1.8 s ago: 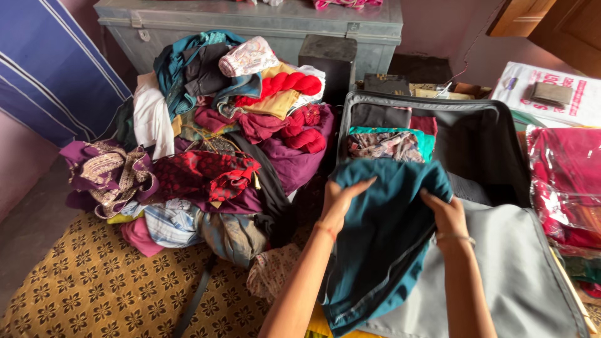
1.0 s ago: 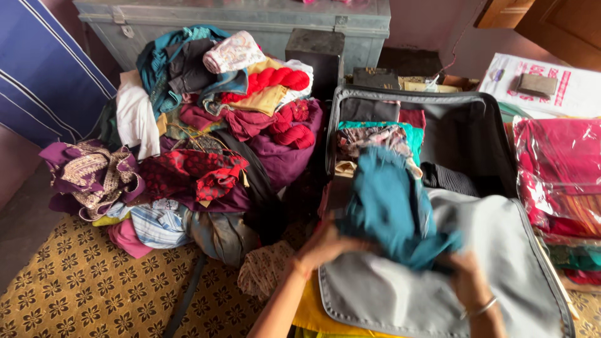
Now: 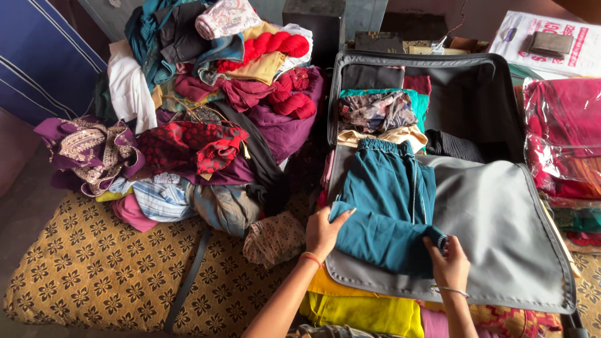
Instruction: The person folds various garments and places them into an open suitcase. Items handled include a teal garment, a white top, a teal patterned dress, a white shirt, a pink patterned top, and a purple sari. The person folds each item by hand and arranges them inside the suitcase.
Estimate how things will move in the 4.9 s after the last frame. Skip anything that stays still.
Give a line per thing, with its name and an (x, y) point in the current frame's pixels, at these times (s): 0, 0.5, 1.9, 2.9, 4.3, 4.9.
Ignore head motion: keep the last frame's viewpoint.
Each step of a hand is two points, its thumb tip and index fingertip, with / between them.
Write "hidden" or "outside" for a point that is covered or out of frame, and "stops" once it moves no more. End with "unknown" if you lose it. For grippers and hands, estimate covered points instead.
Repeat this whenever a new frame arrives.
teal pants: (387, 211) (384, 207) (387, 222) (382, 249) (379, 124) (377, 124)
left hand: (351, 212)/(344, 203) (335, 247)/(357, 232) (347, 242)/(354, 233) (369, 231)/(360, 241) (362, 103)/(355, 109) (373, 137)/(376, 101)
right hand: (425, 240)/(441, 242) (407, 278)/(402, 241) (425, 268)/(426, 249) (411, 246)/(416, 246) (398, 117)/(418, 104) (380, 134)/(382, 99)

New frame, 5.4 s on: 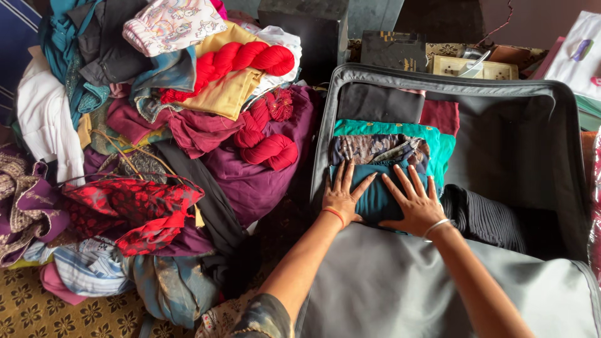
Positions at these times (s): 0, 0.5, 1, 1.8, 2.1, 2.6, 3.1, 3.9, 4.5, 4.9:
teal pants: (377, 195) (376, 198) (381, 198) (390, 205) (381, 201) (388, 200) stops
left hand: (362, 220)/(374, 172) (355, 228)/(374, 177) (350, 227)/(365, 172) (372, 220)/(368, 178) (379, 217)/(368, 175) (369, 224)/(361, 184) (316, 281)/(302, 240) (144, 269)/(106, 230) (92, 161)/(51, 125) (96, 141)/(59, 110)
right hand: (382, 225)/(383, 174) (390, 231)/(387, 182) (389, 232)/(433, 182) (399, 220)/(424, 185) (391, 211)/(408, 183) (384, 220)/(406, 191) (333, 265)/(348, 233) (187, 246)/(199, 208) (130, 153)/(145, 125) (153, 90)/(156, 66)

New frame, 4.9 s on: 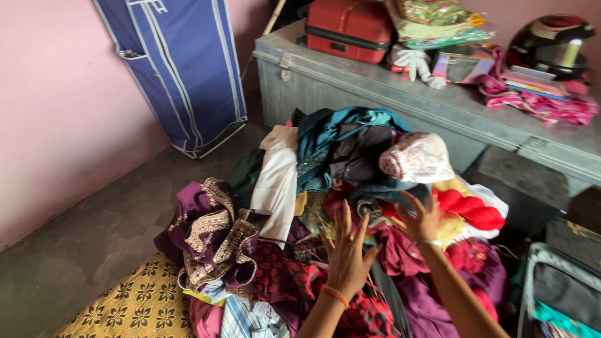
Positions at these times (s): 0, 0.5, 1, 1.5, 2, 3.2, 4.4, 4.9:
white garment: (276, 183) (276, 183) (276, 183) (283, 177) (316, 194) outside hidden outside
left hand: (381, 248)/(366, 212) (364, 264)/(349, 223) (365, 272)/(351, 233) (362, 267)/(350, 228) (360, 263)/(342, 231) outside unknown
right hand: (394, 206)/(404, 189) (358, 198)/(365, 173) (346, 188)/(345, 177) (292, 201)/(283, 186) (351, 210)/(349, 199) outside unknown

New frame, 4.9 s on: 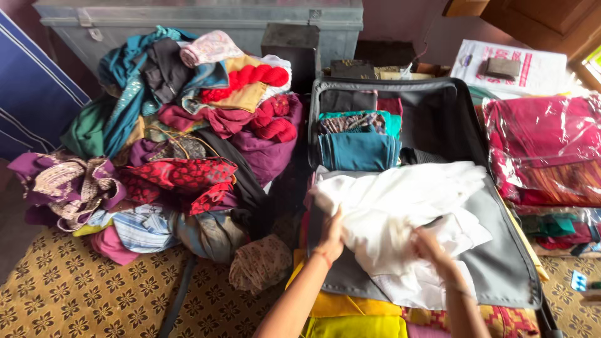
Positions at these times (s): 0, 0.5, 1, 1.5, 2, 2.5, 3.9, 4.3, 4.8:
white garment: (394, 223) (390, 237) (385, 229) (389, 230) (397, 230) (396, 230) (415, 233) (421, 223) (399, 212)
left hand: (341, 203)/(342, 197) (325, 227)/(319, 220) (367, 229)/(350, 206) (395, 284)/(399, 263) (404, 280)/(409, 261) (454, 289)/(445, 239) (390, 291)/(382, 245) (349, 236)/(352, 234) (331, 255)/(331, 255)
right hand: (411, 228)/(414, 230) (388, 301)/(401, 272) (417, 211)/(428, 202) (441, 183)/(439, 186) (450, 261)/(495, 264) (454, 265)/(471, 250) (547, 279)/(534, 266) (600, 266)/(590, 247) (464, 158)/(477, 159)

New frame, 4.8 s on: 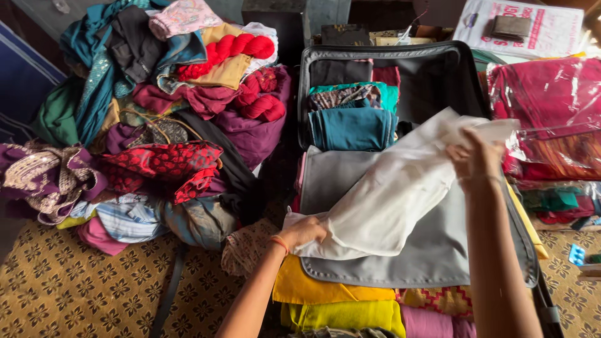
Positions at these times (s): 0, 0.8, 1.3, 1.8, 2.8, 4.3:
white garment: (394, 192) (388, 211) (390, 221) (387, 224) (390, 232) (383, 241)
left hand: (322, 236)/(322, 236) (358, 252)/(358, 259) (359, 253)/(362, 243) (369, 291)/(370, 253) (375, 290)/(389, 236) (352, 214)/(365, 212)
right hand: (469, 133)/(484, 132) (354, 293)/(365, 244) (378, 278)/(375, 255) (399, 273)/(387, 272) (407, 282)/(407, 259) (395, 254)/(392, 244)

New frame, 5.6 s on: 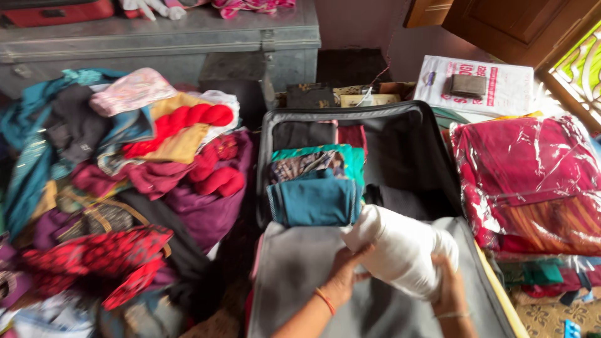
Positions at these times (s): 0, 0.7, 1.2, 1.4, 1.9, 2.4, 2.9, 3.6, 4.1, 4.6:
white garment: (402, 249) (409, 214) (409, 207) (404, 208) (411, 208) stops
left hand: (372, 246)/(375, 239) (400, 203)/(385, 199) (392, 198)/(386, 183) (400, 211)/(403, 191) (401, 220)/(404, 197) (391, 225)/(400, 206) (385, 220)/(397, 201) (390, 233)/(390, 214) (372, 255)/(373, 234) (348, 299)/(345, 266)
right hand: (436, 257)/(429, 250) (424, 204)/(430, 198) (400, 217)/(424, 188) (398, 221)/(424, 190) (400, 223)/(424, 199) (410, 222)/(432, 204) (409, 226)/(426, 187) (403, 224)/(426, 201) (398, 242)/(418, 223) (369, 283)/(385, 256)

